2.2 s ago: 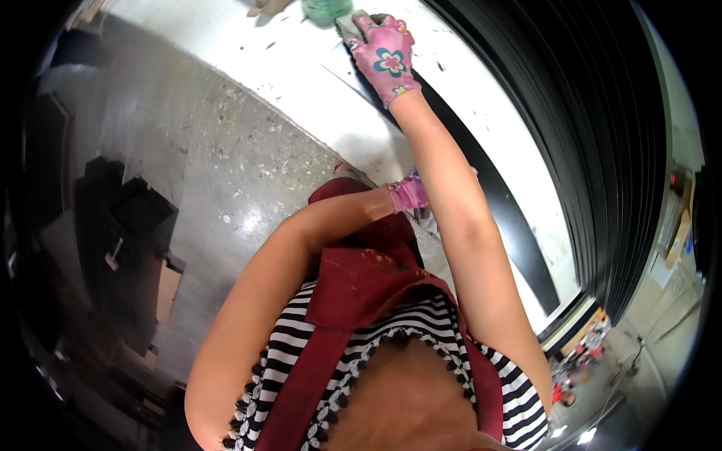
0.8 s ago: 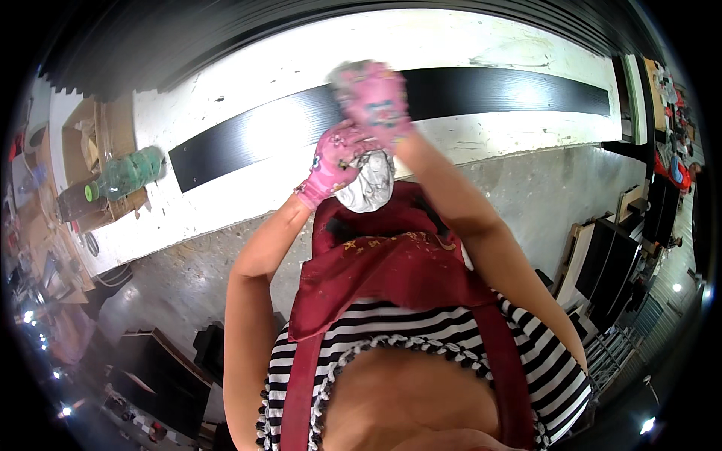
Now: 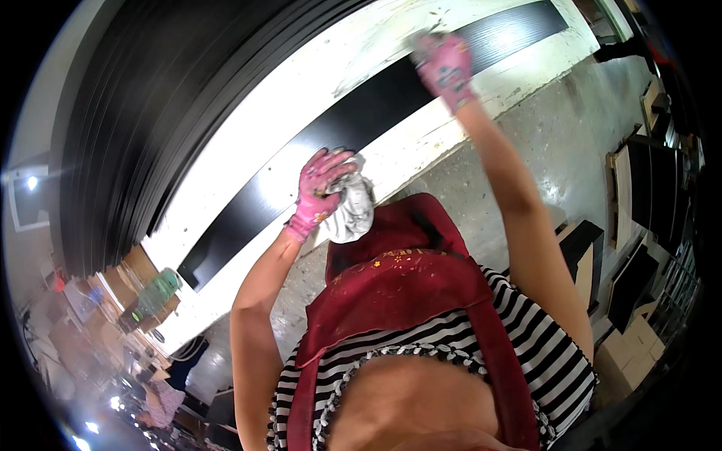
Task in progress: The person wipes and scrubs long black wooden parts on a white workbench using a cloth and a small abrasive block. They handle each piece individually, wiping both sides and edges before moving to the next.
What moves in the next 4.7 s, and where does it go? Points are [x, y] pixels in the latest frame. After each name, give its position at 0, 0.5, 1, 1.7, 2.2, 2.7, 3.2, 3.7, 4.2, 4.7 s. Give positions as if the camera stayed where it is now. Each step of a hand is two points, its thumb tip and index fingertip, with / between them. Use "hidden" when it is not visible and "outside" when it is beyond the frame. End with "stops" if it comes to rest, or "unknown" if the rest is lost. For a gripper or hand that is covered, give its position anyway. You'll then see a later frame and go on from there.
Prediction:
crumpled white-gray cloth: [351, 206] [389, 169] [429, 125] [430, 121] [429, 124] [430, 125] [429, 123] [425, 124] [429, 123] [396, 147]
small gray abrasive block: [422, 47] [483, 16] [516, 0] outside outside outside [570, 31] [529, 43] [539, 41] [533, 52]
left hand: [335, 191]/[347, 164] [374, 144]/[398, 125] [419, 107]/[440, 78] [425, 101]/[432, 84] [421, 105]/[430, 85] [420, 108]/[430, 85] [423, 104]/[431, 83] [419, 105]/[427, 81] [420, 104]/[433, 79] [377, 124]/[394, 98]
right hand: [415, 52]/[414, 44] [481, 22]/[476, 10] [518, 9]/[517, 6] outside [527, 3]/outside outside [571, 38]/[571, 28] [527, 53]/[530, 38] [536, 48]/[540, 34] [533, 60]/[536, 46]

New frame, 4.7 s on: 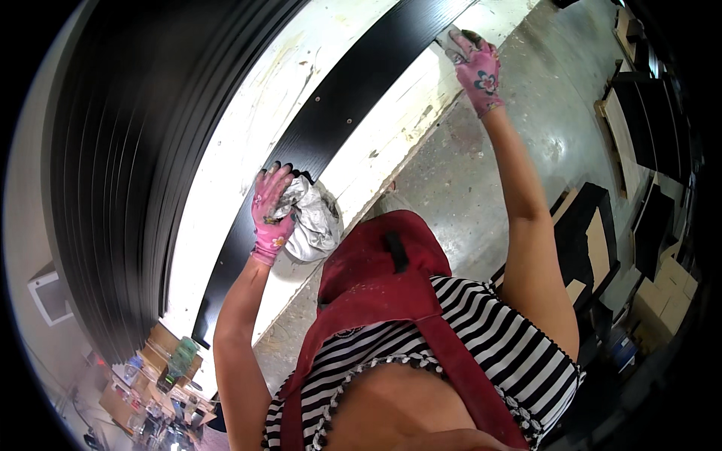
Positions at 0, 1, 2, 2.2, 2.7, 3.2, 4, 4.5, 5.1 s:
crumpled white-gray cloth: [312, 221] [312, 220] [279, 290] [278, 299] [275, 334] [285, 342] [280, 342] [280, 337] [275, 227]
small gray abrasive block: [450, 42] [370, 114] [300, 204] [263, 263] [247, 288] [218, 343] [215, 334] [269, 244] [265, 124]
left hand: [291, 202]/[295, 175] [293, 204]/[295, 176] [260, 288]/[248, 274] [262, 297]/[245, 290] [265, 343]/[250, 341] [278, 342]/[263, 341] [270, 345]/[260, 342] [273, 352]/[267, 350] [287, 224]/[266, 212]
right hand: [453, 52]/[451, 34] [387, 125]/[364, 116] [313, 204]/[297, 203] [282, 257]/[265, 266] [259, 286]/[248, 292] [220, 341]/[216, 337] [222, 330]/[215, 335] [285, 241]/[267, 250] [275, 125]/[258, 110]

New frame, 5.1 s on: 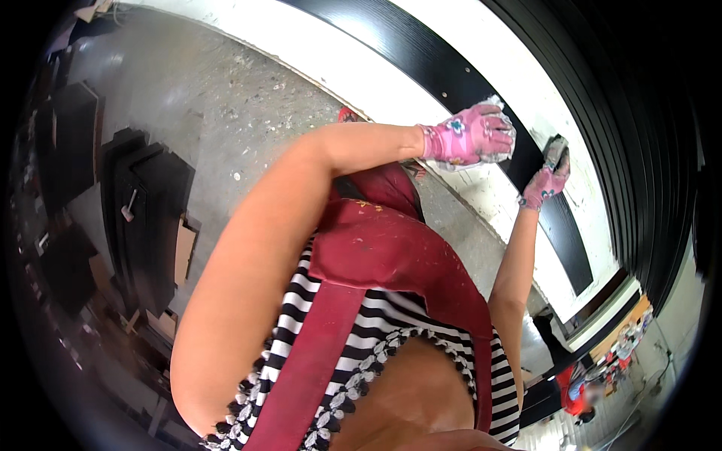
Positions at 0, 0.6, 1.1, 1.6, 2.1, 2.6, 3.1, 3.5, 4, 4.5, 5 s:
crumpled white-gray cloth: [485, 141] [299, 15] [407, 33] outside [397, 23] [523, 147] [518, 141] [541, 186] [525, 163] [582, 263] [563, 222]
small gray abrasive block: [555, 150] [557, 159] [558, 157] [558, 156] [554, 158] [569, 157] [473, 30] [455, 34] [516, 104] [508, 101] [528, 123]
left hand: [484, 152]/[514, 148] [302, 9]/outside [384, 40]/[408, 18] outside [384, 29]/[409, 6] [521, 140]/[534, 99] [474, 55]/[471, 34] [453, 57]/[455, 33] [513, 126]/[516, 99] [509, 126]/[507, 88] [524, 146]/[526, 111]
right hand: [554, 160]/[567, 152] [557, 156]/[570, 159] [558, 156]/[569, 159] [557, 155]/[569, 156] [554, 156]/[568, 158] [560, 159]/[570, 157] [480, 104]/[508, 99] [550, 185]/[563, 172] [513, 154]/[530, 145] [585, 268]/[588, 266] [561, 208]/[576, 208]

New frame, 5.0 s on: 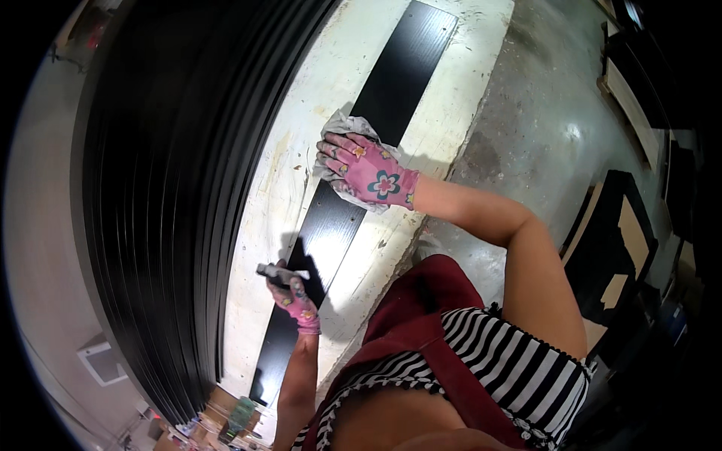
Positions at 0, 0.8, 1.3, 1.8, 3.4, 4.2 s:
crumpled white-gray cloth: [352, 158] [449, 42] [386, 153] [379, 167] [290, 310] [298, 330]
small gray abrasive block: [276, 274] [283, 267] [280, 273] [278, 275] [235, 358] [236, 346]
left hand: [294, 277]/[271, 269] [298, 272]/[275, 261] [293, 275]/[271, 265] [298, 266]/[276, 254] [254, 336]/[243, 330] [253, 324]/[231, 329]
right hand: [333, 180]/[323, 152] [444, 27]/[445, 13] [375, 180]/[359, 160] [373, 180]/[361, 153] [287, 327]/[273, 315] [305, 345]/[293, 343]

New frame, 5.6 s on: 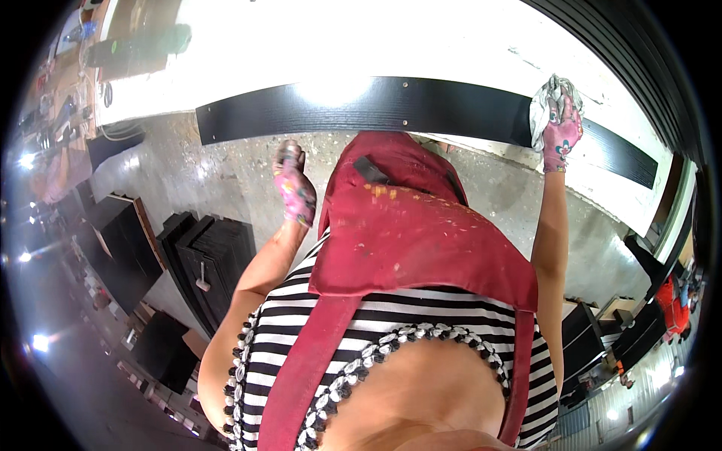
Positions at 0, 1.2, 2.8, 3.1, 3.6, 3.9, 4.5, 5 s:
long black wooden board: [406, 104] [448, 70] [422, 67] [427, 67] [424, 63] [427, 66] [426, 56] [443, 55]
crumpled white-gray cloth: [553, 109] [389, 100] [594, 176] [597, 176] [558, 122] [555, 115] [553, 121] [559, 117]
left hand: [289, 143]/[286, 138] [231, 99]/[234, 93] [227, 62]/[241, 61] [232, 70]/[251, 69] [236, 72]/[257, 50] [242, 68]/[257, 50] [199, 102]/[198, 87] [207, 64]/[197, 68]
right hand: [551, 100]/[565, 91] [402, 114]/[391, 80] [603, 170]/[616, 159] [607, 187]/[625, 162] [570, 118]/[574, 96] [551, 118]/[565, 91] [565, 117]/[566, 94] [570, 112]/[572, 92]

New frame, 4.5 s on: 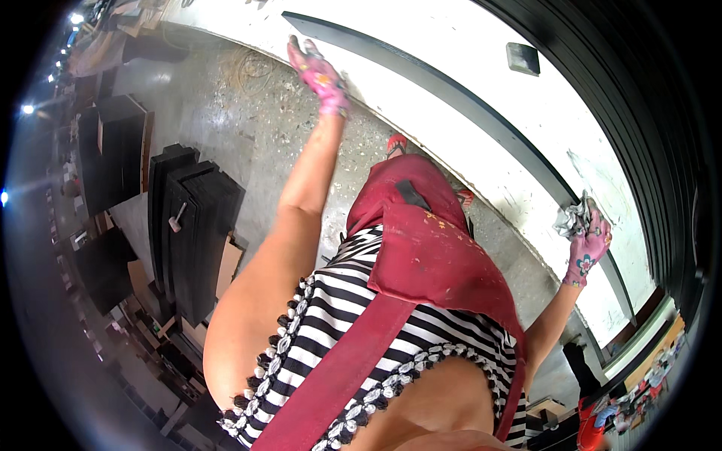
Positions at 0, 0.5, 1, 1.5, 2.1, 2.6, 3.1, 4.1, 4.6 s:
long black wooden board: [479, 115] [478, 110] [493, 121] [492, 116] [470, 96] [468, 102] [464, 88] [467, 86] [491, 102]
crumpled white-gray cloth: [573, 218] [581, 218] [528, 35] [442, 4] stops
small gray abrasive block: [522, 59] [522, 59] [520, 57] [517, 56] [420, 49] [329, 16] [350, 18] [316, 12] [495, 97]
left hand: [291, 50]/[291, 38] [299, 22]/[285, 21] [303, 16]/[301, 14] [298, 23]/[307, 28] [310, 12]/[321, 22] [316, 18]/[325, 21] [325, 13]/[327, 13] [318, 10]/[328, 15] [304, 15]/[313, 20]
right hand: [582, 218]/[591, 200] [588, 216]/[596, 201] [543, 30]/[552, 11] [531, 76]/[511, 43] [438, 70]/[434, 38] [349, 29]/[334, 8] [373, 30]/[355, 9] [324, 13]/outside [511, 125]/[501, 88]

